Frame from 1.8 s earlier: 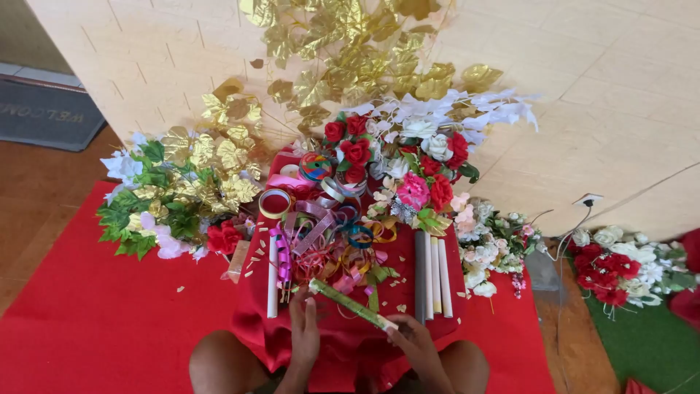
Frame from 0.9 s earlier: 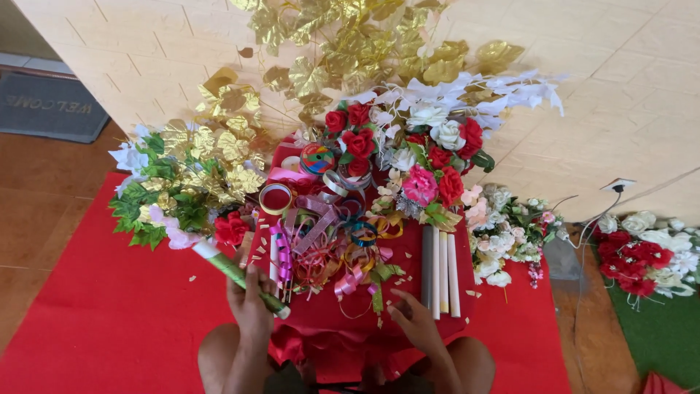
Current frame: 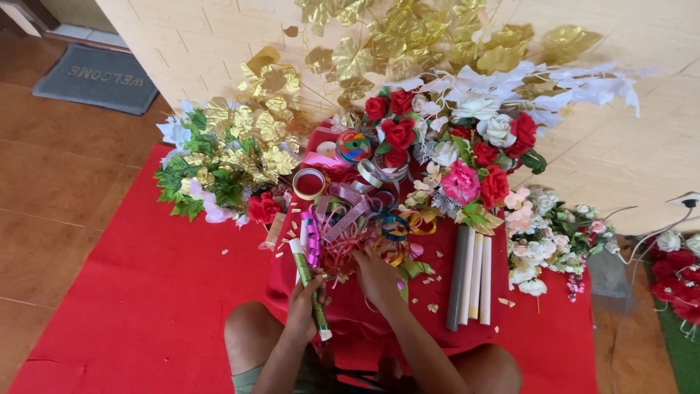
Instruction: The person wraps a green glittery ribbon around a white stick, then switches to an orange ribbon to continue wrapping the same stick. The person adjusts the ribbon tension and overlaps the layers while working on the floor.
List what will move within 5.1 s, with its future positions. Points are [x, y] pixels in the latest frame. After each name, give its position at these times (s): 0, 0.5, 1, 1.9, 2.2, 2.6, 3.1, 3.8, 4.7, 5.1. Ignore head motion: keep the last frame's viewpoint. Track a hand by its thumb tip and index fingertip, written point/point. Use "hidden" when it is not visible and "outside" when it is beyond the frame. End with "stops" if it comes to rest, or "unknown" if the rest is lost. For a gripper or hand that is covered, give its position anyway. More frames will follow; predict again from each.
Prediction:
white stick wrapped in green glittery ribbon: [311, 288] [314, 288] [304, 287] [366, 308] [365, 307] [367, 312] [372, 309] [369, 288] [351, 292] [359, 299]
orange ribbon strip: hidden hidden hidden [387, 305] [390, 302] [408, 292] [413, 283] [413, 302] [403, 311] [407, 302]
left hand: [321, 278]/[322, 272] [325, 278]/[326, 273] [315, 277]/[318, 272] [392, 312]/[385, 307] [387, 317]/[382, 298] [377, 317]/[378, 296] [382, 320]/[388, 296] [394, 314]/[391, 295] [373, 303]/[379, 292] [382, 312]/[386, 302]
right hand: [364, 267]/[351, 251] [346, 264]/[346, 246] [373, 263]/[362, 240] [389, 307]/[384, 301] [400, 297]/[397, 300] [418, 295]/[414, 296] [427, 292]/[420, 290] [425, 293]/[423, 287] [415, 300]/[413, 300] [416, 274]/[413, 274]

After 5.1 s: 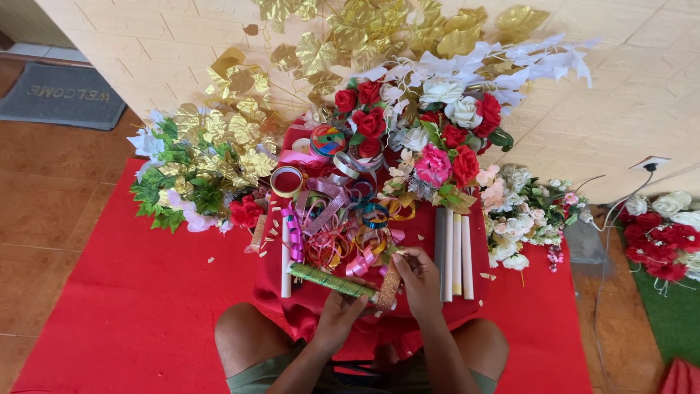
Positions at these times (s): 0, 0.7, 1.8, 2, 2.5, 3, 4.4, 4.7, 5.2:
orange ribbon strip: [389, 285] [382, 278] [380, 282] [380, 282] [378, 283] stops
left hand: [366, 296]/[369, 287] [371, 300]/[358, 296] [367, 292]/[371, 287] [367, 292]/[370, 285] [364, 291]/[367, 287] [363, 291]/[364, 286] [369, 298]/[356, 295] [369, 298]/[351, 298] [369, 299]/[347, 298]
right hand: [396, 256]/[393, 257] [391, 265]/[398, 240] [377, 290]/[375, 271] [377, 290]/[375, 271] [375, 292]/[373, 271] stops

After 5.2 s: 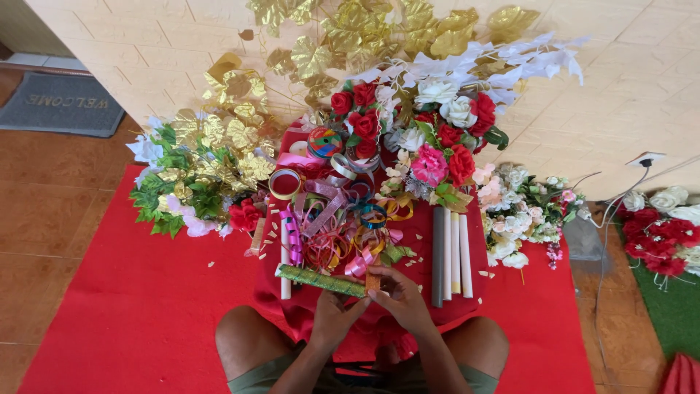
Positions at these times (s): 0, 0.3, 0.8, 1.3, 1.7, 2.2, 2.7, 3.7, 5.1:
white stick wrapped in green glittery ribbon: [331, 285] [333, 284] [330, 283] [316, 276] [323, 279] [324, 283] [326, 283] [323, 267] [332, 271]
orange ribbon strip: [373, 285] [373, 286] [370, 289] [355, 283] [365, 286] [365, 291] [367, 291] [359, 295] [371, 298]
left hand: [369, 299]/[346, 299] [370, 299]/[363, 286] [364, 302]/[354, 285] [349, 289]/[338, 276] [360, 293]/[355, 279] [361, 300]/[352, 283] [362, 300]/[351, 282] [360, 277]/[354, 267] [356, 276]/[357, 266]
right hand: [370, 292]/[367, 271] [377, 287]/[370, 272] [377, 287]/[372, 274] [368, 291]/[363, 282] [372, 282]/[367, 275] [363, 291]/[363, 280] [371, 285]/[371, 281] [359, 308]/[359, 306] [381, 316]/[371, 308]

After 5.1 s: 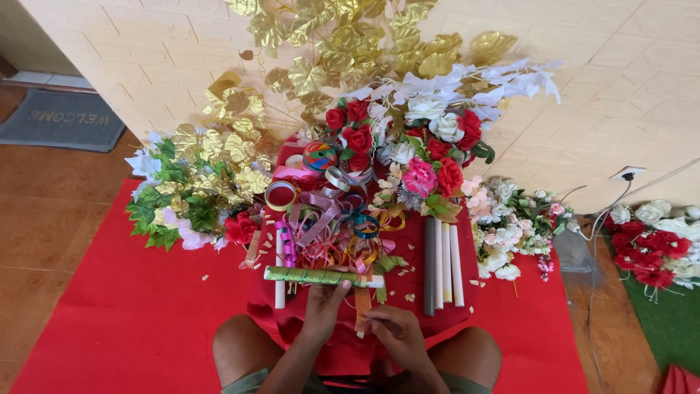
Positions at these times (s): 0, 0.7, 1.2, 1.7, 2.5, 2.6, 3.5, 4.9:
white stick wrapped in green glittery ribbon: [324, 278] [330, 288] [328, 292] [327, 296] [327, 313] [328, 316] [331, 315] [330, 329]
orange ribbon strip: [362, 303] [373, 292] [375, 288] [374, 289] [373, 306] [373, 308] [374, 314] [373, 319]
left hand: [348, 282]/[348, 273] [356, 294]/[355, 282] [357, 299]/[356, 288] [357, 303]/[357, 291] [355, 320]/[356, 310] [356, 324]/[357, 313] [352, 322]/[348, 308] [352, 330]/[346, 319]
right hand: [372, 321]/[362, 313] [380, 301]/[385, 301] [380, 279]/[380, 282] [377, 277]/[374, 282] [373, 294]/[369, 298] [373, 298]/[368, 303] [379, 309]/[376, 315] [376, 316]/[374, 316]

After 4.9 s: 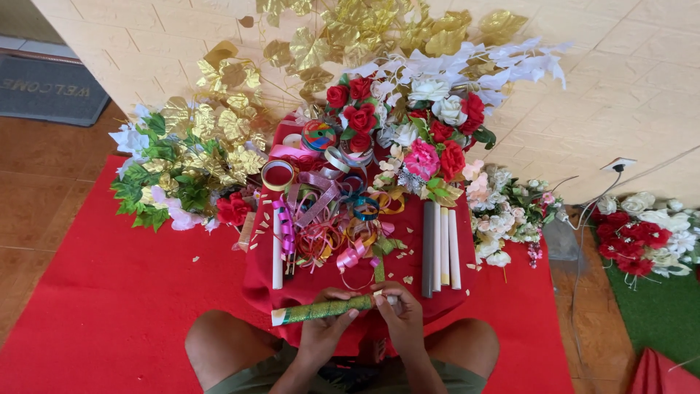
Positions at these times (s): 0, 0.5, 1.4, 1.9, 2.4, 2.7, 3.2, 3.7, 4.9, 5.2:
white stick wrapped in green glittery ribbon: [331, 309] [338, 314] [350, 338] [337, 291] [349, 280] [348, 281] [349, 282] [344, 288] [354, 294] [357, 297]
orange ribbon strip: [375, 300] [380, 295] [377, 297] [374, 296] [373, 306] [372, 307] [369, 311] [374, 315] [363, 330] [363, 331]
left hand: [354, 310]/[348, 299] [360, 314]/[357, 303] [365, 334]/[378, 328] [354, 302]/[352, 284] [357, 290]/[352, 265] [356, 293]/[345, 264] [359, 297]/[351, 264] [354, 304]/[355, 271] [362, 302]/[353, 288] [349, 295]/[359, 286]
right hand: [378, 297]/[376, 297] [379, 292]/[380, 287] [376, 287]/[371, 287] [385, 293]/[374, 300] [368, 318]/[375, 296] [369, 317]/[374, 298] [364, 322]/[372, 304] [369, 323]/[377, 306] [361, 332]/[358, 317] [366, 333]/[357, 328]

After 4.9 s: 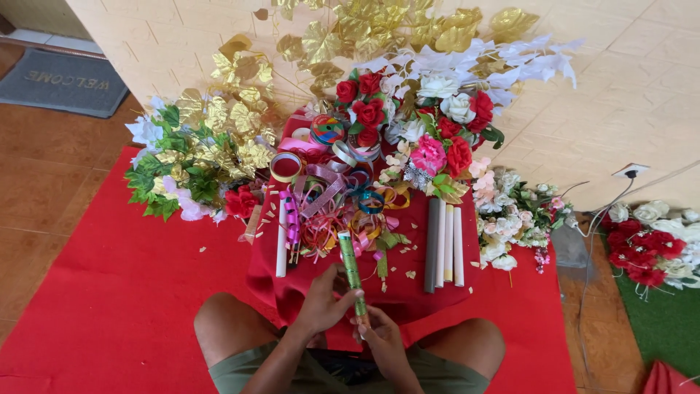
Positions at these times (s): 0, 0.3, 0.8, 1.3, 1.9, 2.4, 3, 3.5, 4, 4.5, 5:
white stick wrapped in green glittery ribbon: [354, 283] [357, 286] [349, 289] [354, 289] [362, 292] [366, 292] [356, 287] [348, 273] [343, 258] [341, 258] [346, 263]
orange ribbon strip: [362, 321] [363, 321] [356, 326] [360, 327] [367, 330] [372, 328] [372, 321] [371, 302] [370, 281] stops
left hand: [362, 290]/[354, 277] [349, 283]/[360, 276] [347, 296]/[352, 282] [354, 299]/[355, 283] [363, 309]/[364, 290] [369, 309]/[371, 292] [335, 260]/[334, 245] [315, 239]/[318, 233] [301, 237]/[305, 218] [360, 274]/[358, 265] [363, 280]/[364, 270]
right hand: [360, 322]/[358, 308] [365, 323]/[357, 318] [358, 326]/[350, 319] [360, 327]/[353, 315] [371, 327]/[359, 324] [375, 325]/[362, 321] [375, 313]/[355, 314] [381, 288]/[348, 297] [379, 276]/[373, 300] [374, 282]/[354, 284] [373, 285]/[359, 287]

